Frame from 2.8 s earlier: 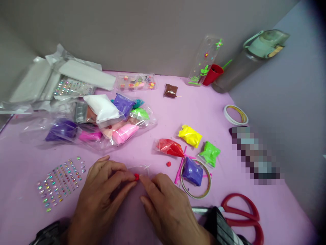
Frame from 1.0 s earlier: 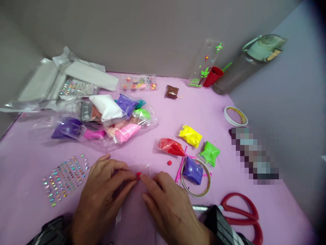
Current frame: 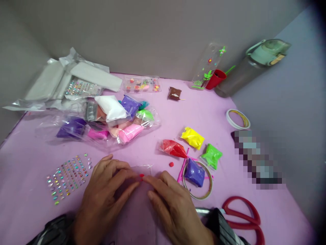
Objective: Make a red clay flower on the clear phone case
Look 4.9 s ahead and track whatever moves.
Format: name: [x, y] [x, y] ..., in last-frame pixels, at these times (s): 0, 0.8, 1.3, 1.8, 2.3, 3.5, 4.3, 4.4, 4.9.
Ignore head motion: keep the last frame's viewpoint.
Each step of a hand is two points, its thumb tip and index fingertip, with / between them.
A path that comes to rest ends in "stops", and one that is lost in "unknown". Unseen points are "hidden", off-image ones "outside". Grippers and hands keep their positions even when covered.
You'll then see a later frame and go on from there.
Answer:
left hand: [135, 181]/[138, 177] [138, 185]/[140, 172] [136, 182]/[142, 173] [137, 179]/[143, 172] [138, 180]/[143, 174] [133, 179]/[139, 180] [133, 180]/[138, 179] [133, 179]/[138, 179] [134, 176]/[140, 178]
right hand: [150, 191]/[140, 178] [148, 195]/[139, 181] [145, 196]/[138, 179] [146, 196]/[143, 174] [147, 197]/[141, 176] [146, 197]/[142, 178] [147, 195]/[142, 180] [146, 194]/[142, 184] [140, 183]/[143, 183]

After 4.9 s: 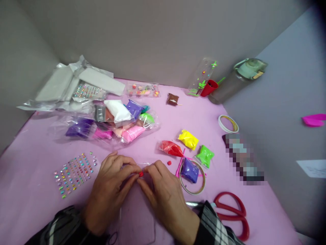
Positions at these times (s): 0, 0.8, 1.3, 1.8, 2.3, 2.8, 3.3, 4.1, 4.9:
left hand: [136, 172]/[142, 174] [136, 172]/[142, 173] [136, 172]/[143, 172] [136, 171]/[143, 172] [136, 170]/[143, 171] [137, 172]/[144, 173] [136, 175]/[140, 176] [101, 179]/[106, 192] [131, 183]/[133, 181]
right hand: [141, 179]/[144, 179] [145, 178]/[143, 178] [149, 182]/[142, 183] [149, 182]/[143, 184] [150, 179]/[144, 182] [148, 178]/[145, 181] [148, 179]/[144, 181] [193, 174]/[188, 181] [153, 189]/[147, 185]

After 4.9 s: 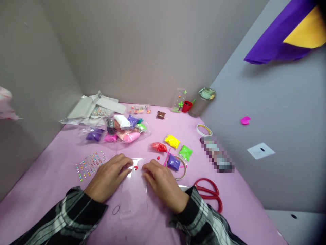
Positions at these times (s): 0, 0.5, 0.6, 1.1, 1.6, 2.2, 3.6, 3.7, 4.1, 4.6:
left hand: [130, 168]/[132, 168] [134, 165]/[134, 169] [135, 165]/[135, 169] [136, 162]/[135, 165] [138, 161]/[137, 163] [138, 164]/[139, 162] [137, 161]/[137, 163] stops
right hand: [146, 174]/[142, 172] [145, 175]/[142, 174] [145, 175]/[142, 174] [145, 175]/[142, 174] [145, 175]/[142, 174] [144, 175]/[139, 165] stops

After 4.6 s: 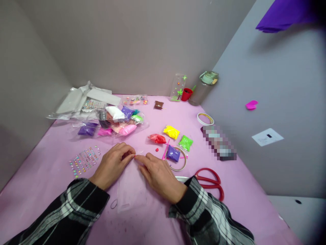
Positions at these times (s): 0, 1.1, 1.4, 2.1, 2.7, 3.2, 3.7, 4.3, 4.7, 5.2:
right hand: [141, 166]/[134, 158] [141, 165]/[136, 157] [141, 165]/[136, 158] [139, 163]/[138, 158] [131, 160]/[139, 154] [133, 159]/[139, 155] [134, 159]/[139, 157] [136, 160]/[138, 157] stops

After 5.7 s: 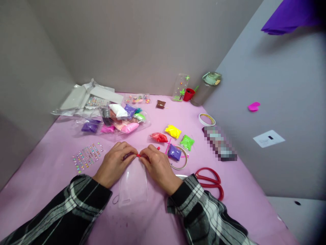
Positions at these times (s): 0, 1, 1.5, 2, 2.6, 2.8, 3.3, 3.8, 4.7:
small red clay ball: [158, 148] [158, 148] [158, 148] [158, 148] [158, 148] [158, 148] [158, 148] [158, 148] [141, 161]
left hand: [136, 154]/[138, 155] [135, 155]/[137, 156] [136, 154]/[137, 155] [135, 154]/[138, 155] [135, 154]/[138, 155] [135, 154]/[137, 155] [134, 154]/[137, 155] [130, 149]/[133, 150] [137, 166]/[140, 160]
right hand: [141, 158]/[140, 157] [140, 158]/[140, 158] [140, 158]/[139, 157] [142, 156]/[138, 156] [142, 157]/[140, 157] [142, 158]/[141, 159] [143, 158]/[140, 158] [162, 144]/[160, 145] [140, 163]/[144, 159]

